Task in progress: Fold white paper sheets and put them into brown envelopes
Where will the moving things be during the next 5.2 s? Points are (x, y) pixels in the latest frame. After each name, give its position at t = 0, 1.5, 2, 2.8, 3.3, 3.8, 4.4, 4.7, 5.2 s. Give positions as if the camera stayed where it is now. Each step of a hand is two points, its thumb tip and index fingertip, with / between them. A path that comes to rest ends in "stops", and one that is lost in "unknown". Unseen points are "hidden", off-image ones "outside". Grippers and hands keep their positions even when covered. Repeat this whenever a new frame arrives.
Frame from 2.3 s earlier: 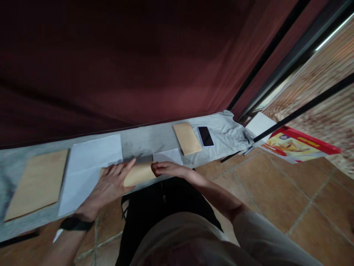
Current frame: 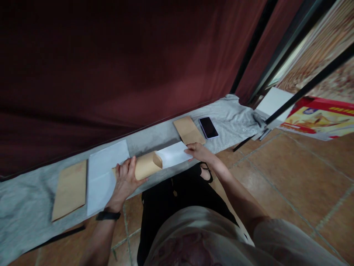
brown envelope: (139, 167) (154, 163) (157, 159) (157, 157) (155, 157) (156, 156) (155, 150) stops
left hand: (147, 176)/(133, 157) (161, 173)/(151, 151) (160, 170)/(155, 147) (156, 175)/(140, 163) (166, 167)/(166, 167) (167, 166)/(165, 167) (160, 161)/(157, 160) (158, 162)/(154, 159) (156, 142)/(155, 134)
right hand: (183, 152)/(187, 156) (175, 160)/(174, 161) (174, 159)/(175, 159) (175, 160)/(175, 161) (173, 160)/(173, 162) (173, 160)/(173, 161) (178, 157)/(177, 155) (173, 162)/(168, 158) (172, 164)/(166, 160)

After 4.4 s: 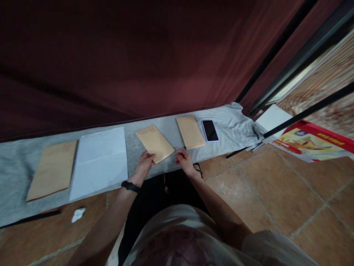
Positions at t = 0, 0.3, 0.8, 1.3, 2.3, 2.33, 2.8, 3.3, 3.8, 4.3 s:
left hand: (158, 156)/(154, 153) (155, 156)/(152, 152) (156, 135)/(157, 127) (159, 137)/(160, 129) (165, 170)/(166, 160) (164, 169)/(166, 159) (152, 135)/(152, 128) (162, 146)/(165, 138) (165, 165)/(166, 154) (159, 163)/(162, 158)
right hand: (177, 154)/(176, 152) (171, 159)/(166, 154) (169, 160)/(164, 155) (169, 160)/(164, 154) (172, 160)/(166, 155) (172, 160)/(166, 155) (171, 160)/(165, 155) (171, 160)/(166, 155) (172, 160)/(166, 155) (171, 156)/(167, 156)

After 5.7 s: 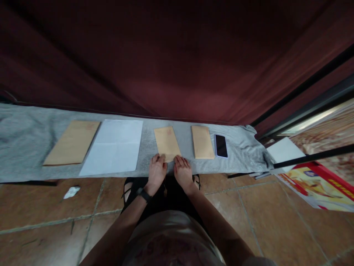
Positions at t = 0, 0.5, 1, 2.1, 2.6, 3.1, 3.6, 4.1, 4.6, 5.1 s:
brown envelope: (168, 144) (167, 140) (173, 145) (171, 149) (170, 143) (171, 147) (171, 146) (174, 147) stops
left hand: (164, 163)/(166, 158) (172, 155)/(164, 140) (173, 160)/(176, 152) (176, 140)/(178, 133) (180, 160)/(184, 152) (178, 182)/(179, 166) (170, 171)/(174, 165) (164, 168)/(172, 163) (178, 178)/(181, 165) (178, 180)/(181, 166)
right hand: (176, 165)/(174, 158) (175, 160)/(174, 157) (174, 157)/(173, 162) (181, 168)/(178, 159) (185, 168)/(181, 158) (180, 169)/(177, 161) (184, 162)/(182, 157) (184, 161)/(181, 160) (176, 152)/(178, 144) (175, 141)/(180, 133)

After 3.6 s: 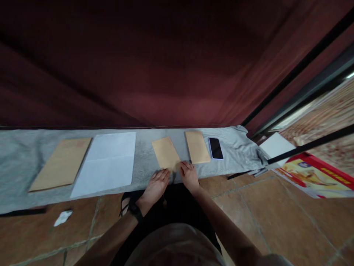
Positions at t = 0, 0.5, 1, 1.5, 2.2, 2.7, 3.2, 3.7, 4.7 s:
brown envelope: (166, 154) (169, 155) (169, 156) (169, 156) (170, 155) (170, 156) (170, 155) (168, 158) (200, 144)
left hand: (167, 181)/(171, 173) (161, 178)/(169, 172) (176, 187)/(178, 173) (177, 189)/(178, 173) (174, 160)/(177, 154) (178, 151)/(180, 144) (162, 173)/(161, 166) (162, 170)/(161, 169) (198, 161)/(195, 156)
right hand: (181, 169)/(179, 164) (180, 168)/(178, 168) (172, 160)/(174, 151) (170, 149)/(174, 140) (178, 177)/(174, 170) (178, 177)/(174, 171) (180, 173)/(180, 165) (181, 172)/(179, 168) (212, 158)/(209, 157)

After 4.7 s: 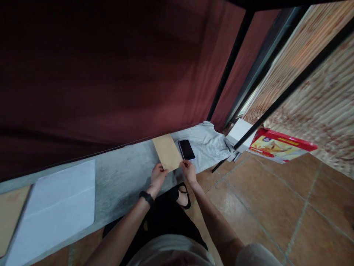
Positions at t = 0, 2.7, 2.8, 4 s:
right hand: (182, 163)/(180, 162) (171, 146)/(170, 144) (174, 148)/(173, 145) (183, 165)/(183, 164)

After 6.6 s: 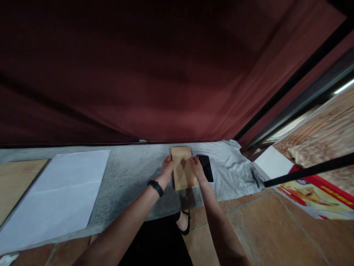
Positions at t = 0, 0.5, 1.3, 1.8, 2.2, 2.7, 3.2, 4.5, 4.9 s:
white paper sheet: (60, 192) (60, 192) (60, 192) (59, 195) (60, 196) (70, 204) (135, 188) (141, 178) (142, 177)
left hand: (177, 161)/(176, 159) (180, 161)/(178, 155) (160, 192)/(161, 178) (93, 219)/(75, 208) (77, 233)/(73, 217) (83, 236)/(98, 219) (140, 226)/(147, 214) (140, 212)/(141, 190) (149, 176)/(146, 165)
right hand: (191, 159)/(191, 156) (188, 160)/(188, 157) (182, 186)/(182, 174) (152, 205)/(148, 194) (153, 206)/(148, 195) (152, 202)/(148, 194) unknown

